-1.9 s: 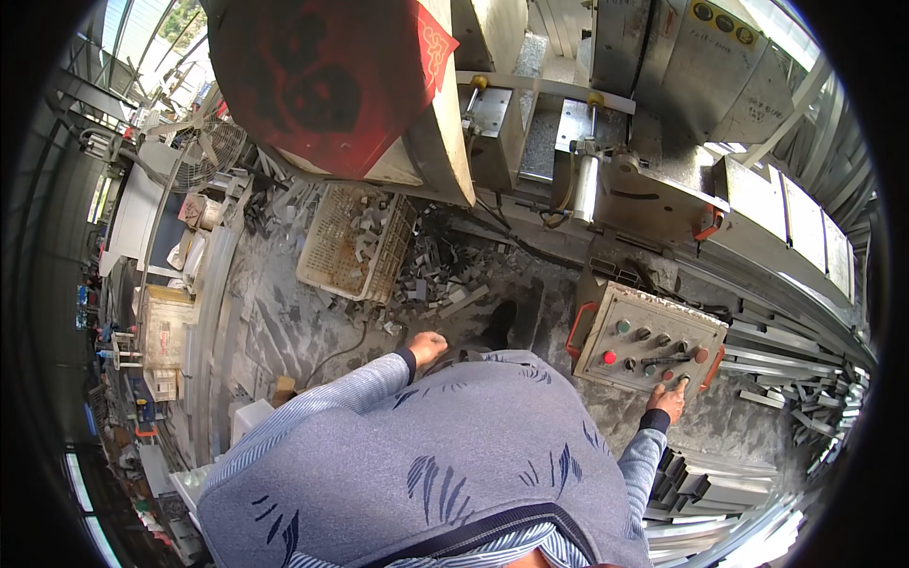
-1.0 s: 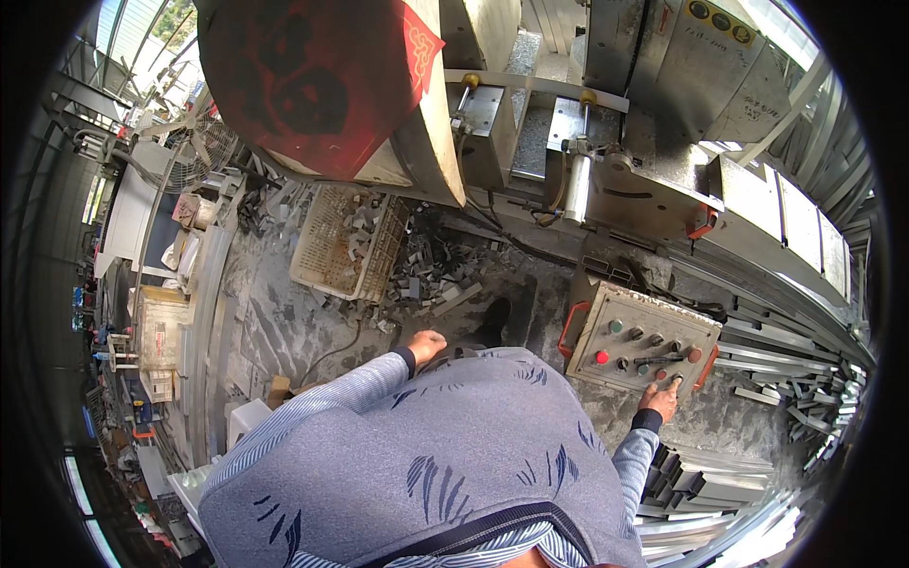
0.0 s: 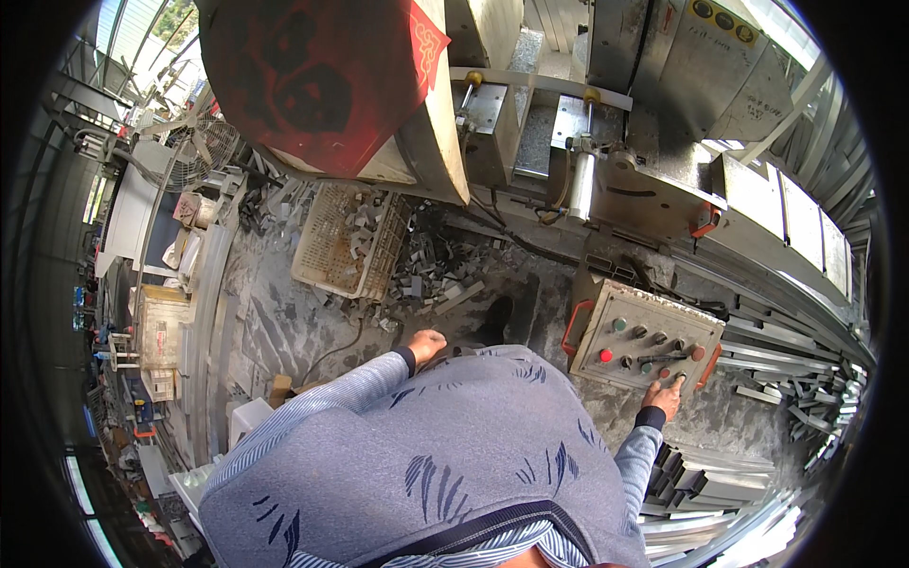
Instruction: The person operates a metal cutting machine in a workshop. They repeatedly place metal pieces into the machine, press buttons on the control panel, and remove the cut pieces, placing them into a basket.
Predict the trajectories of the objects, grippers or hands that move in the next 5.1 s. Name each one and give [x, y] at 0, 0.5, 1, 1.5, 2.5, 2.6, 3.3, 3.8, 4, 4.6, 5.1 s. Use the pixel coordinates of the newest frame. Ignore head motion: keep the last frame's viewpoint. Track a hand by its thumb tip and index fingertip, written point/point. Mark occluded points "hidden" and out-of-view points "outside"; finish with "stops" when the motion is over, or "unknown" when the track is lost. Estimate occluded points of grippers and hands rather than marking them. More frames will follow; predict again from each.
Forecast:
left hand: [445, 343]/[443, 341] [443, 342]/[442, 338] [445, 343]/[444, 340] [442, 345]/[440, 342] [447, 352]/[444, 350] [447, 352]/[444, 350] [449, 315]/[448, 312] [418, 119]/[418, 118] [445, 88]/[441, 88] [464, 82]/[457, 81] [445, 83]/[439, 83]
right hand: [659, 386]/[685, 376] [658, 385]/[684, 376] [658, 385]/[685, 376] [656, 385]/[683, 377] [634, 357]/[628, 362] [635, 357]/[629, 362] [640, 361]/[637, 368] [637, 367]/[634, 370] [638, 381]/[633, 384] [604, 427]/[613, 425] [592, 423]/[604, 416]

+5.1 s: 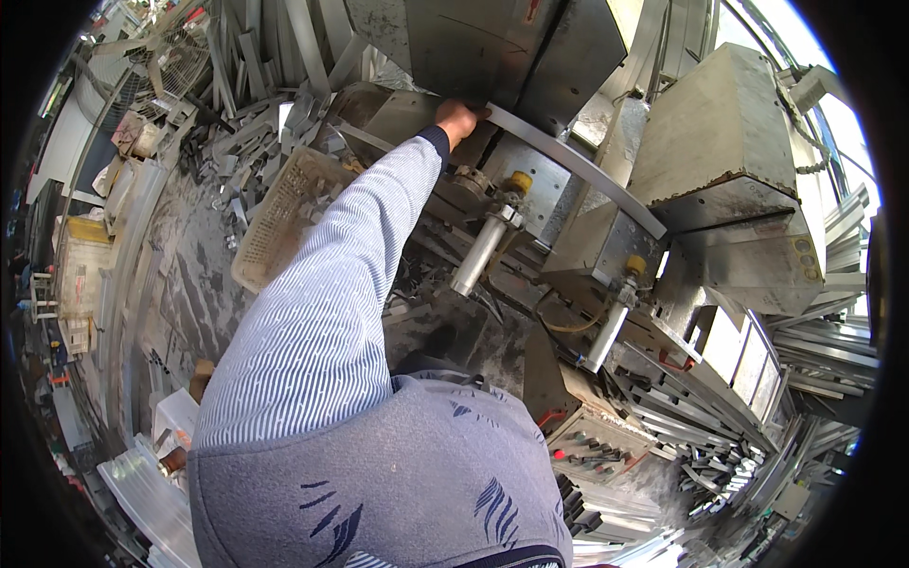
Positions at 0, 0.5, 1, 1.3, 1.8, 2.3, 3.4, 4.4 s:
left hand: [489, 113]/[478, 105] [487, 111]/[478, 105] [485, 111]/[477, 106] [485, 111]/[475, 104] [448, 143]/[443, 132] [386, 367]/[384, 360] [391, 396]/[387, 390] [395, 389]/[394, 384]
right hand: [522, 478]/[532, 472] [524, 477]/[535, 472] [541, 470]/[547, 466] [564, 467]/[560, 466] [574, 461]/[579, 463] [570, 452]/[577, 459] [583, 465]/[604, 463] [586, 465]/[609, 459]

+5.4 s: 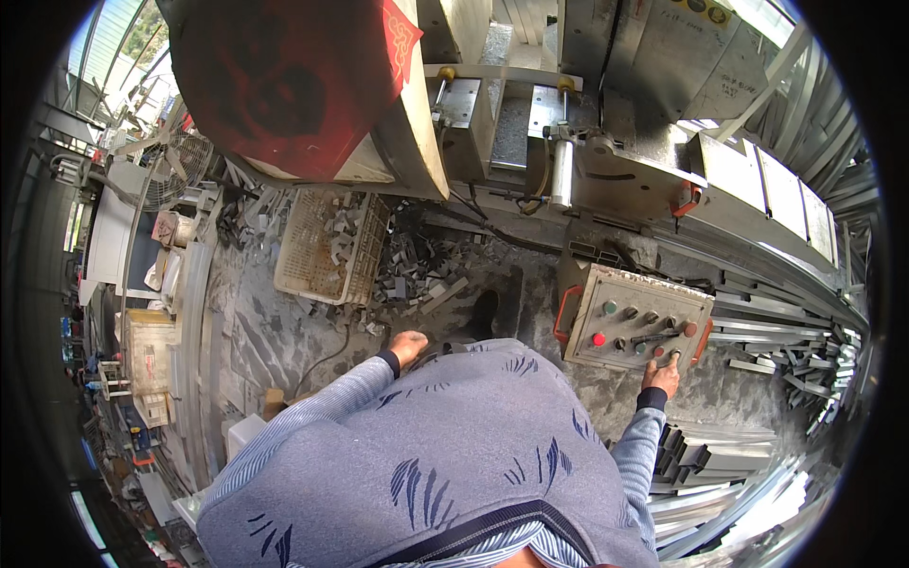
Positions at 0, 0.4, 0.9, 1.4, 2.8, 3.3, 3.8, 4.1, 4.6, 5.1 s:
left hand: [425, 341]/[423, 339] [421, 342]/[420, 339] [423, 340]/[421, 338] [424, 339]/[423, 338] [424, 341]/[423, 341] [423, 341]/[422, 340] [425, 348]/[424, 347] [428, 351]/[426, 350] [480, 286]/[480, 278] [411, 98]/[409, 98]
right hand: [654, 365]/[679, 353] [653, 364]/[679, 353] [653, 364]/[679, 354] [653, 364]/[680, 354] [653, 364]/[680, 352] [644, 363]/[668, 360] [627, 342]/[621, 351] [627, 341]/[622, 346] [630, 342]/[625, 350] [633, 348]/[629, 353]

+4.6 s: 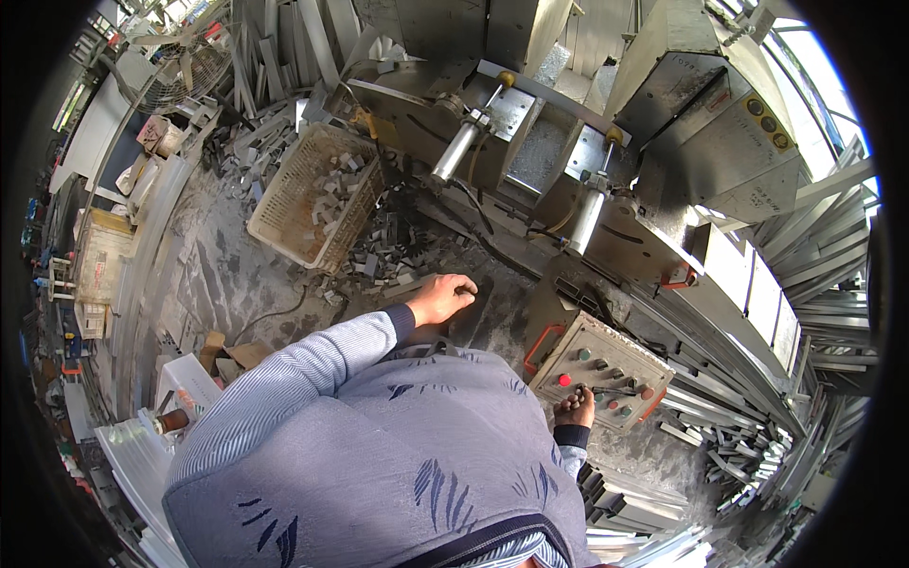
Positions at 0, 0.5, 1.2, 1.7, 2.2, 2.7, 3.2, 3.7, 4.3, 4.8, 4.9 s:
short aluminum profile bar: [557, 99] [557, 99] [562, 108] [551, 103] [542, 98] [540, 97] [543, 99] [542, 99] [539, 89] stops
left hand: [469, 299]/[470, 290] [463, 89]/[460, 88] [489, 78]/[480, 78] [477, 75]/[470, 73] [467, 72]/[461, 69] [465, 71]/[457, 72] [459, 76]/[455, 80] [465, 71]/[454, 76] [455, 68]/[447, 66] [448, 257]/[447, 252] [435, 295]/[435, 291]
right hand: [587, 388]/[581, 394] [588, 393]/[584, 397] [589, 399]/[585, 400] [588, 403]/[584, 403] [587, 401]/[584, 402] [588, 402]/[585, 402] [592, 407]/[587, 406] [589, 407]/[587, 407] [586, 416]/[581, 411] [609, 423]/[622, 422] [608, 419]/[626, 417]

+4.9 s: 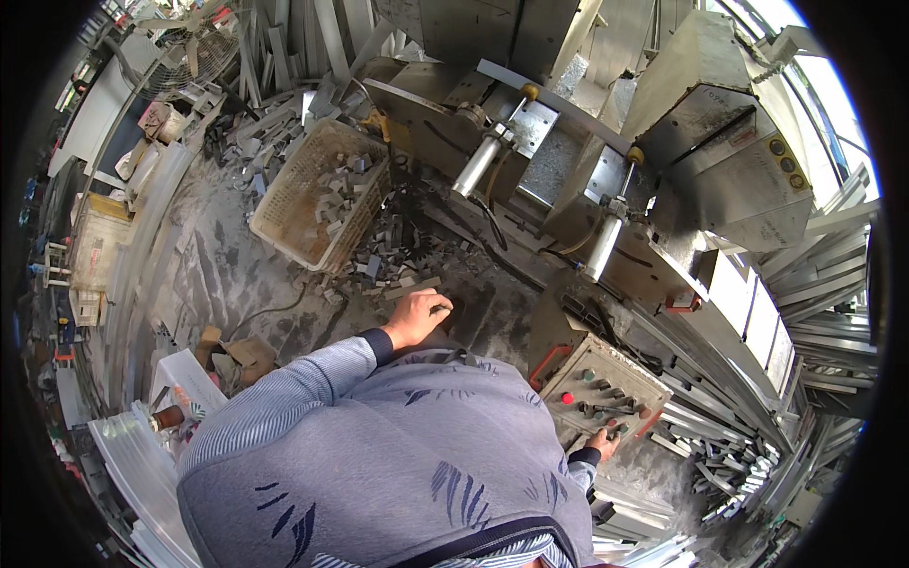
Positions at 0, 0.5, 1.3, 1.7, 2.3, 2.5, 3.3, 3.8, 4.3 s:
left hand: [445, 310]/[446, 305] [346, 353]/[345, 351] [386, 340]/[386, 337] [384, 345]/[382, 342] [394, 339]/[392, 336] stops

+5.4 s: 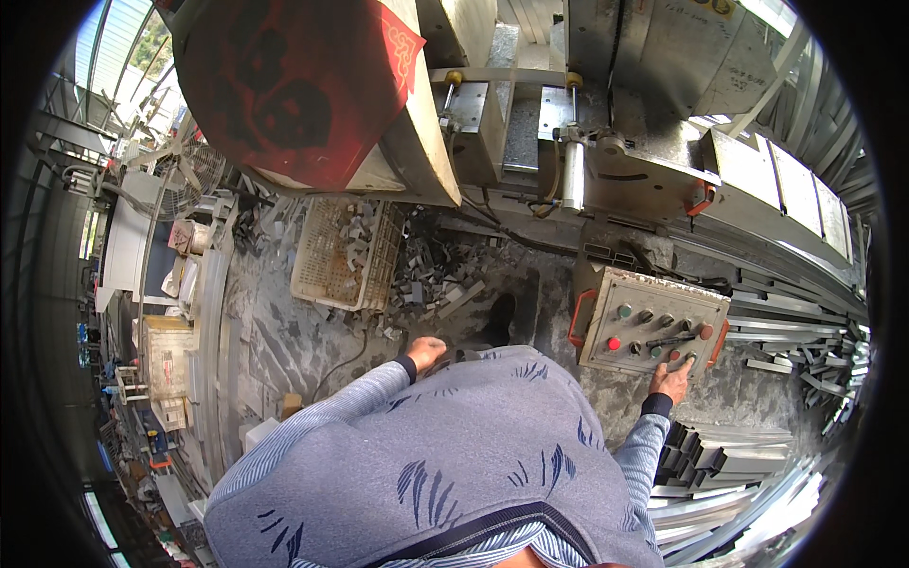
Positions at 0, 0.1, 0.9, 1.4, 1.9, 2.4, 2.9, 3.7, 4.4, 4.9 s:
short aluminum profile bar: [490, 74] [490, 74] [490, 74] [490, 74] [490, 74] [495, 74] [483, 74] [469, 74] stops
left hand: [443, 347]/[442, 346] [442, 348]/[441, 346] [444, 349]/[443, 346] [407, 208]/[406, 205] [428, 89]/[425, 91] [444, 82]/[435, 86] [435, 84]/[430, 85] [425, 84]/[419, 85] stops
right hand: [666, 366]/[692, 358] [660, 367]/[684, 361] [641, 347]/[636, 354] [645, 348]/[639, 353] [648, 351]/[644, 358] [651, 357]/[647, 360] stops

